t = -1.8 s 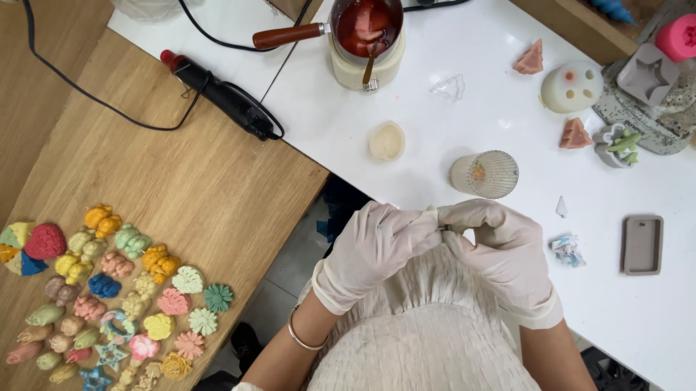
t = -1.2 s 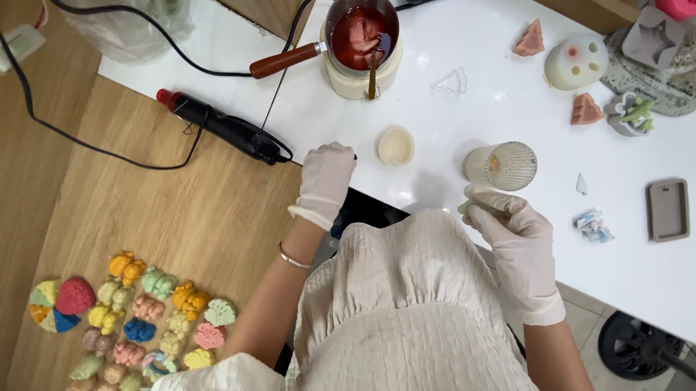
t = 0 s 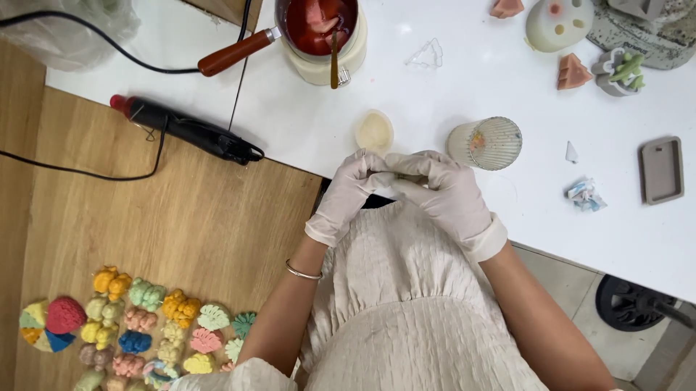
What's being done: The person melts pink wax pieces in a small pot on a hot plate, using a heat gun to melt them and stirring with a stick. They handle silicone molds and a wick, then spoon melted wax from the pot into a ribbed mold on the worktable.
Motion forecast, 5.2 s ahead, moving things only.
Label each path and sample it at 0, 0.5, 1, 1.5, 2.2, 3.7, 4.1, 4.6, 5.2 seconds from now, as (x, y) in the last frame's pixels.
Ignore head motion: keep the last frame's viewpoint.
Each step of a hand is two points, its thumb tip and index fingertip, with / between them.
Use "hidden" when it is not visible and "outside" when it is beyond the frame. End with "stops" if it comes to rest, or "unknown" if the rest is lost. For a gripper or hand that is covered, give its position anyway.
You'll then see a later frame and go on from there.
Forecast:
small metal wick tab: (365, 133) (363, 129) (354, 126) hidden hidden hidden hidden (385, 114) (417, 113)
left hand: (392, 178)/(390, 179) (362, 169)/(338, 140) (340, 183)/(329, 158) (365, 156)/(338, 107) (355, 172)/(337, 132) (348, 186)/(338, 154) (345, 187)/(337, 159) (379, 148)/(365, 123) (407, 117)/(400, 113)
right hand: (398, 186)/(398, 162) (381, 140)/(378, 118) (373, 139)/(364, 111) (404, 112)/(403, 100) (403, 107)/(397, 101) (401, 117)/(398, 108) (408, 117)/(407, 108) (393, 118)/(393, 121) (425, 122)/(423, 117)

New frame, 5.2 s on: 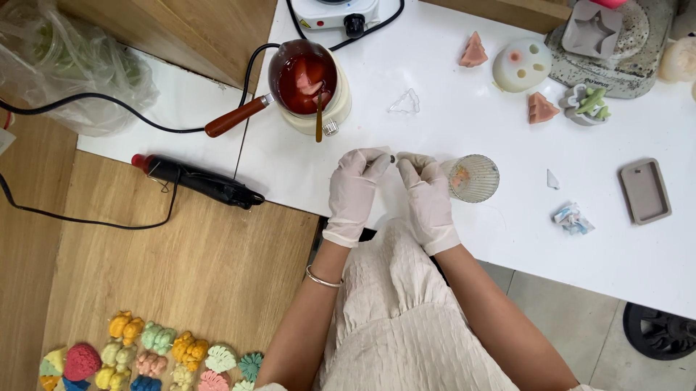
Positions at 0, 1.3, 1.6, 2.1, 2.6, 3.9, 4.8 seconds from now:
gold stirring spoon: (319, 119) (319, 119) (307, 111) (324, 85) (320, 61) (295, 87) (317, 91)
small metal wick tab: (391, 159) hidden hidden (342, 147) (342, 147) hidden hidden
left hand: (389, 160)/(383, 156) (419, 254)/(390, 256) (266, 235)/(259, 246) (236, 115)/(227, 105) (249, 121)/(250, 135) (249, 121)/(248, 136) (255, 128)/(255, 135)
right hand: (405, 163)/(404, 158) (348, 175)/(372, 103) (296, 133)/(299, 96) (330, 60)/(324, 74) (315, 50)/(315, 54) (282, 81)/(284, 82) (322, 64)/(318, 84)

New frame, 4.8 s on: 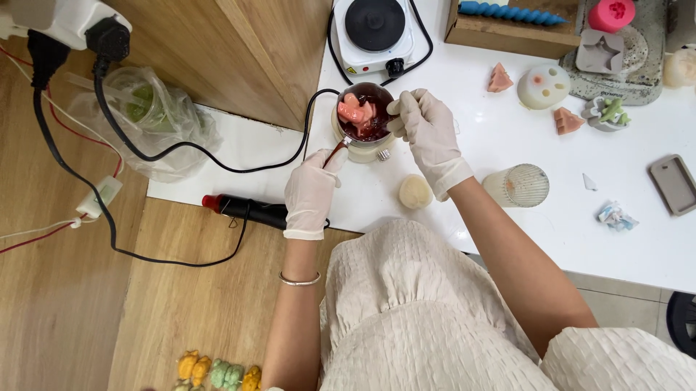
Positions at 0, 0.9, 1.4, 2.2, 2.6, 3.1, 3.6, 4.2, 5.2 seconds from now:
gold stirring spoon: (385, 119) (379, 90) (380, 118) (369, 116) (370, 106) (377, 109) (367, 121) (372, 105) (374, 108)
right hand: (405, 94)/(396, 112) (391, 103)/(390, 99) (398, 123)/(395, 123) (389, 122)/(380, 116) (383, 112)/(379, 107) (393, 114)/(387, 110) (387, 130)/(372, 119) (386, 110)/(381, 109) (380, 104)/(379, 104)

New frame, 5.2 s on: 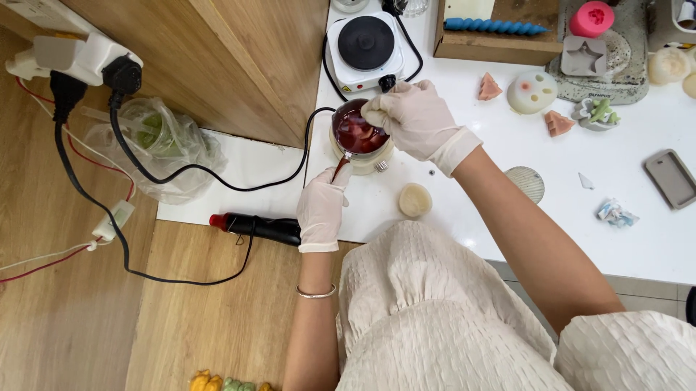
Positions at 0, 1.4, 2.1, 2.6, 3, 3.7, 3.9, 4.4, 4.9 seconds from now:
gold stirring spoon: (367, 121) (363, 131) (367, 116) (369, 111) (376, 100) (359, 130) (357, 125) (357, 124) (357, 118)
right hand: (372, 117)/(372, 117) (374, 130)/(369, 128) (381, 120)/(370, 114) (380, 116)/(373, 111) (386, 107)/(384, 107) (372, 123)/(369, 120) (363, 122)/(364, 119) (366, 117)/(364, 114) (371, 113)/(367, 112)

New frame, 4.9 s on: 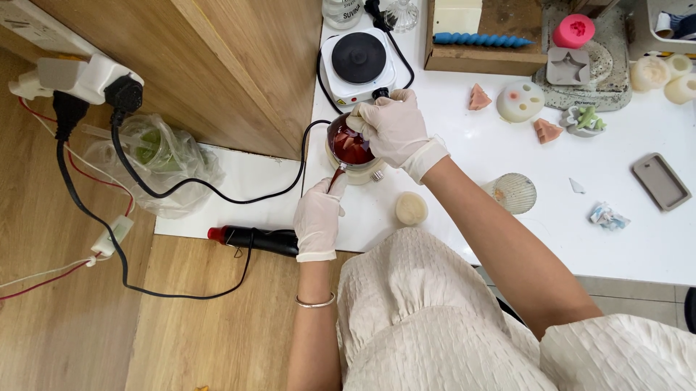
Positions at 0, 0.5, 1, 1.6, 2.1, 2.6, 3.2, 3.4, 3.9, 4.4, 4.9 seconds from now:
gold stirring spoon: (351, 130) (361, 127) (358, 127) (348, 141) (351, 139) (357, 137) (357, 136) (350, 138) (356, 126) (360, 125) (364, 118)
right hand: (364, 125)/(360, 124) (375, 125)/(374, 126) (378, 133)/(364, 127) (373, 142)/(353, 143) (362, 140)/(357, 138) (369, 135)/(365, 135) (377, 136)/(361, 135) (370, 137)/(354, 134) (369, 133)/(357, 126) (374, 132)/(365, 125) (373, 122)/(370, 118)

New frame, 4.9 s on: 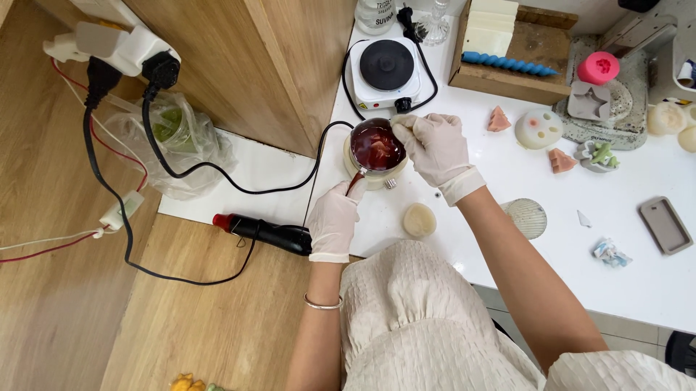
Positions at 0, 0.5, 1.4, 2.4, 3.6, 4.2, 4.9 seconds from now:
gold stirring spoon: (391, 126) (390, 151) (394, 133) (396, 124) (381, 147) (399, 140) (382, 150)
right hand: (400, 131)/(396, 126) (404, 148)/(398, 145) (406, 142)/(402, 136) (407, 139)/(402, 131) (392, 155)/(383, 143) (408, 133)/(402, 133) (404, 160)/(381, 142)

